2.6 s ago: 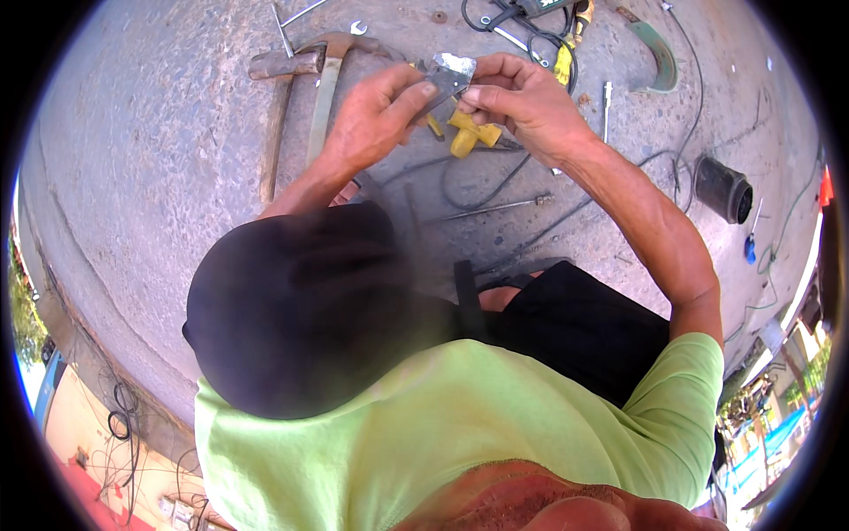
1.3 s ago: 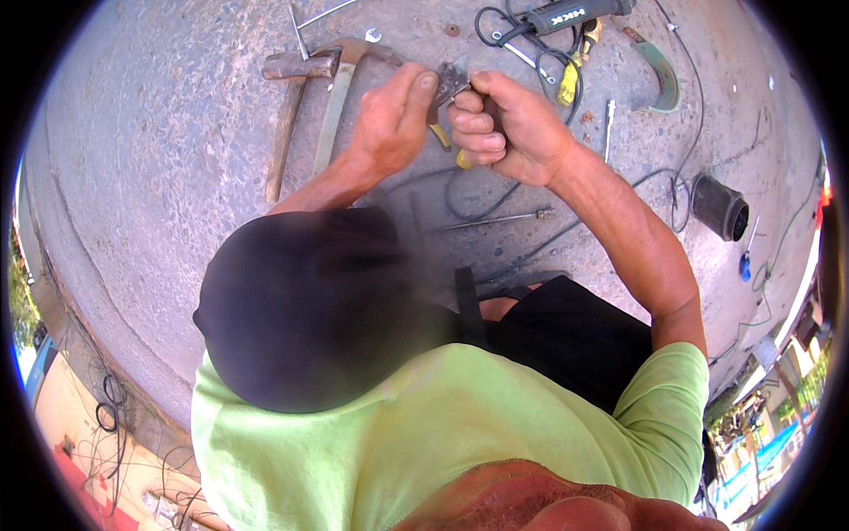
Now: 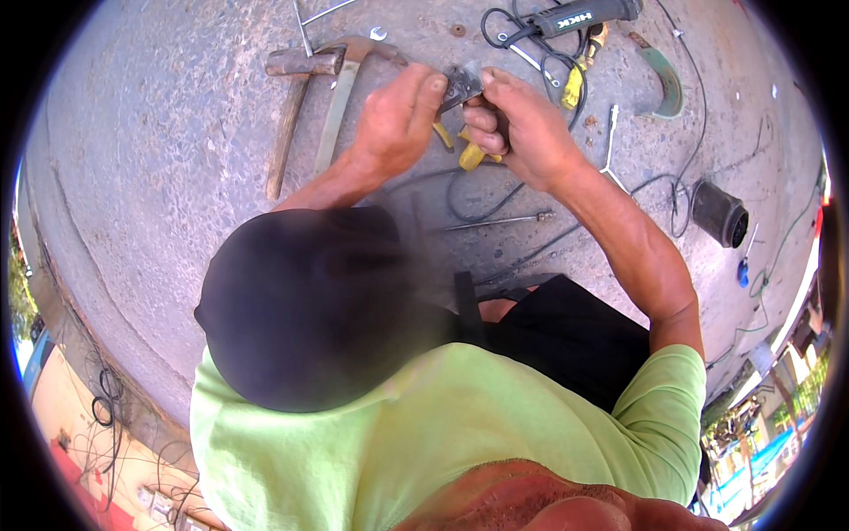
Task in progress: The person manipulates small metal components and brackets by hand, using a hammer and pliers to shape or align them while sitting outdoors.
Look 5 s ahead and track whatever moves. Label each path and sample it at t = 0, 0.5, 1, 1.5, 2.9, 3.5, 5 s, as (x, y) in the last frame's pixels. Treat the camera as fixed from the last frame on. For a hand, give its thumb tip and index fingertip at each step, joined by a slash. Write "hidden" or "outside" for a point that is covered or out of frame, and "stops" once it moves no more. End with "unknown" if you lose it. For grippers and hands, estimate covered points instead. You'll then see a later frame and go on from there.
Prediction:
black triangular metal bracket with silver plate: (460, 86) (469, 86) (465, 92) (464, 94) (464, 91) (456, 102) (475, 117)
left hand: (440, 81)/(440, 83) (447, 79)/(447, 81) (445, 83)/(446, 86) (447, 81)/(448, 87) (443, 79)/(444, 84) (441, 87)/(448, 98) (445, 111)/(441, 87)
right hand: (483, 71)/(484, 108) (499, 72)/(494, 114) (481, 75)/(485, 105) (495, 78)/(493, 118) (490, 83)/(473, 108) (481, 70)/(462, 114) (483, 78)/(453, 103)

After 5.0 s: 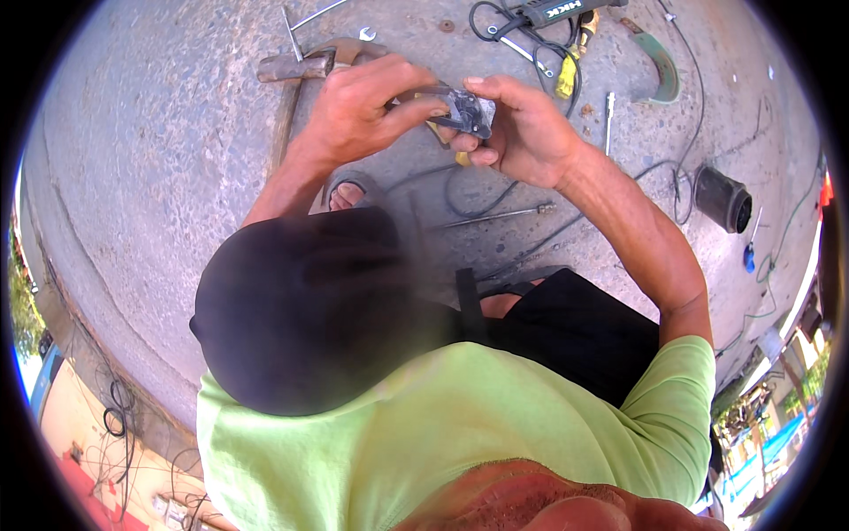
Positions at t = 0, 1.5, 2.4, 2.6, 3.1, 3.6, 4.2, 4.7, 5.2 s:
black triangular metal bracket with silver plate: (463, 112) (453, 127) (459, 84) (460, 88) (464, 96) (448, 133) (457, 125) (459, 114) (438, 104)
left hand: (433, 107)/(428, 84) (430, 106)/(418, 95) (422, 82)/(405, 78) (418, 82)/(410, 76) (422, 91)/(416, 82) (432, 133)/(431, 128) (443, 121)/(442, 128) (443, 114)/(444, 118) (425, 101)/(426, 103)
right hand: (468, 71)/(440, 99) (467, 97)/(436, 114) (489, 69)/(456, 69) (488, 75)/(460, 79) (480, 87)/(463, 87) (454, 139)/(454, 120) (467, 141)/(460, 130) (463, 128)/(458, 121) (563, 125)/(565, 116)

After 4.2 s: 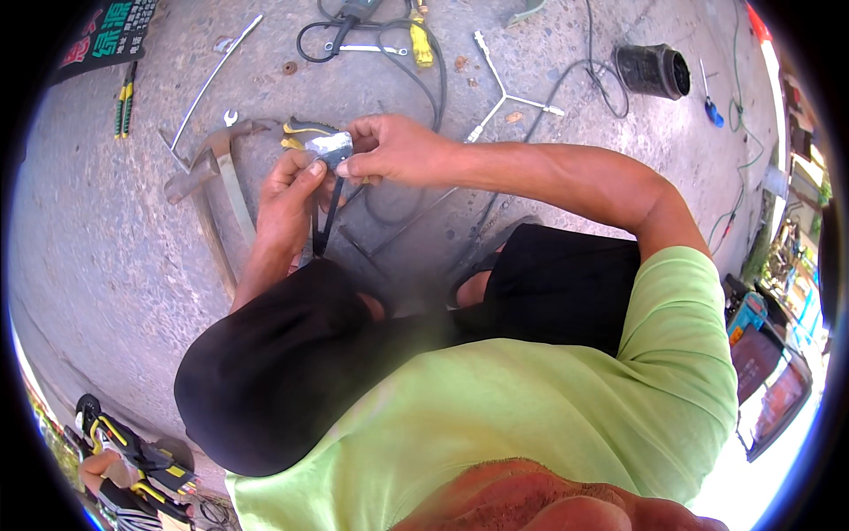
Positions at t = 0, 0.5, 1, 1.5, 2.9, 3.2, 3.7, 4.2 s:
black triangular metal bracket with silver plate: (330, 158) (324, 149) (307, 148) (301, 140) (301, 141) (306, 135) (305, 133) (302, 128)
left hand: (317, 163)/(320, 168) (311, 157)/(316, 159) (294, 154)/(297, 154) (288, 147)/(290, 152) (292, 140)/(295, 146) stops
right hand: (342, 169)/(337, 160) (330, 162)/(328, 155) (447, 91)/(447, 80) (483, 77)/(480, 66) (383, 89)/(381, 75) (330, 125)/(322, 114) (325, 125)/(326, 114) (314, 121)/(330, 108)

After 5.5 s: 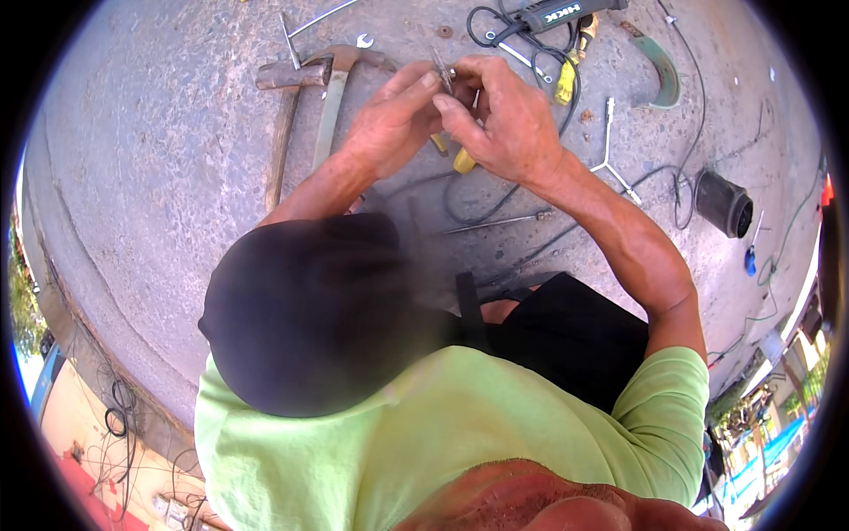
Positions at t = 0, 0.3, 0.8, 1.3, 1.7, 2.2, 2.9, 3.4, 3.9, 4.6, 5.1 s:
black triangular metal bracket with silver plate: (443, 76) (450, 62) (444, 72) (442, 74) (436, 73) (437, 79) (440, 82) (442, 85) (441, 90) (445, 104) (446, 93)
left hand: (431, 74)/(452, 69) (433, 77)/(434, 70) (433, 80)/(424, 72) (431, 85)/(426, 73) (427, 80)/(420, 75) (425, 85)/(417, 73) (430, 89)/(422, 78) (433, 88)/(426, 80) (430, 91)/(425, 83) (420, 85)/(416, 73) (407, 71)/(428, 75)
right hand: (442, 105)/(458, 71) (456, 87)/(467, 58) (447, 94)/(456, 67) (445, 97)/(457, 73) (437, 93)/(448, 71) (441, 99)/(454, 80) (439, 101)/(454, 79) (441, 101)/(456, 81) (442, 103)/(456, 83) (446, 102)/(461, 88) (451, 89)/(452, 83)

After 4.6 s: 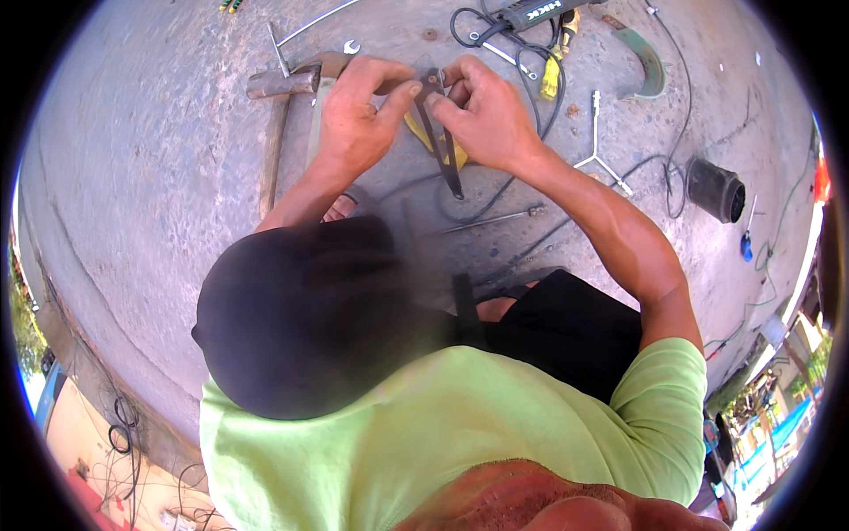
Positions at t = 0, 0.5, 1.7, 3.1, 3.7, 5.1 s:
black triangular metal bracket with silver plate: (434, 104) (434, 92) (430, 85) (412, 82) (403, 85) (388, 95)
left hand: (409, 86)/(404, 74) (395, 73)/(416, 76) (398, 79)/(424, 94) (396, 88)/(408, 95) (386, 88)/(398, 89) (384, 86)/(421, 118)
right hand: (435, 102)/(449, 88) (439, 88)/(440, 82) (438, 97)/(440, 115) (450, 121)/(459, 128) (582, 147)/(583, 147) (430, 103)/(427, 88)

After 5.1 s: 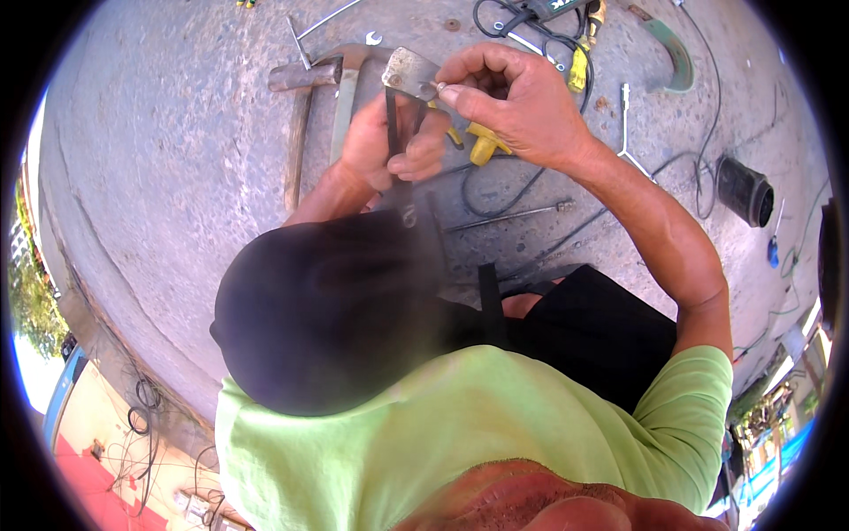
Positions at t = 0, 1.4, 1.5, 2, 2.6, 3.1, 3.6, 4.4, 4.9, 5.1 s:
black triangular metal bracket with silver plate: (406, 88) (458, 85) (465, 98) (480, 94) (495, 101) (504, 91) (503, 83) stops
left hand: (402, 79)/(441, 112) (439, 101)/(450, 68) (450, 117)/(456, 61) (469, 126)/(467, 53) (485, 129)/(485, 57) (489, 127)/(478, 32) (485, 125)/(478, 43) (495, 131)/(486, 40) (499, 135)/(489, 47) (497, 131)/(481, 45)
right hand: (449, 96)/(445, 80) (469, 94)/(451, 82) (473, 96)/(454, 83) (486, 91)/(452, 84) (490, 85)/(458, 93) (512, 58)/(465, 79) (507, 70)/(467, 73) (503, 73)/(460, 63) (512, 67)/(459, 73) (517, 61)/(464, 65)

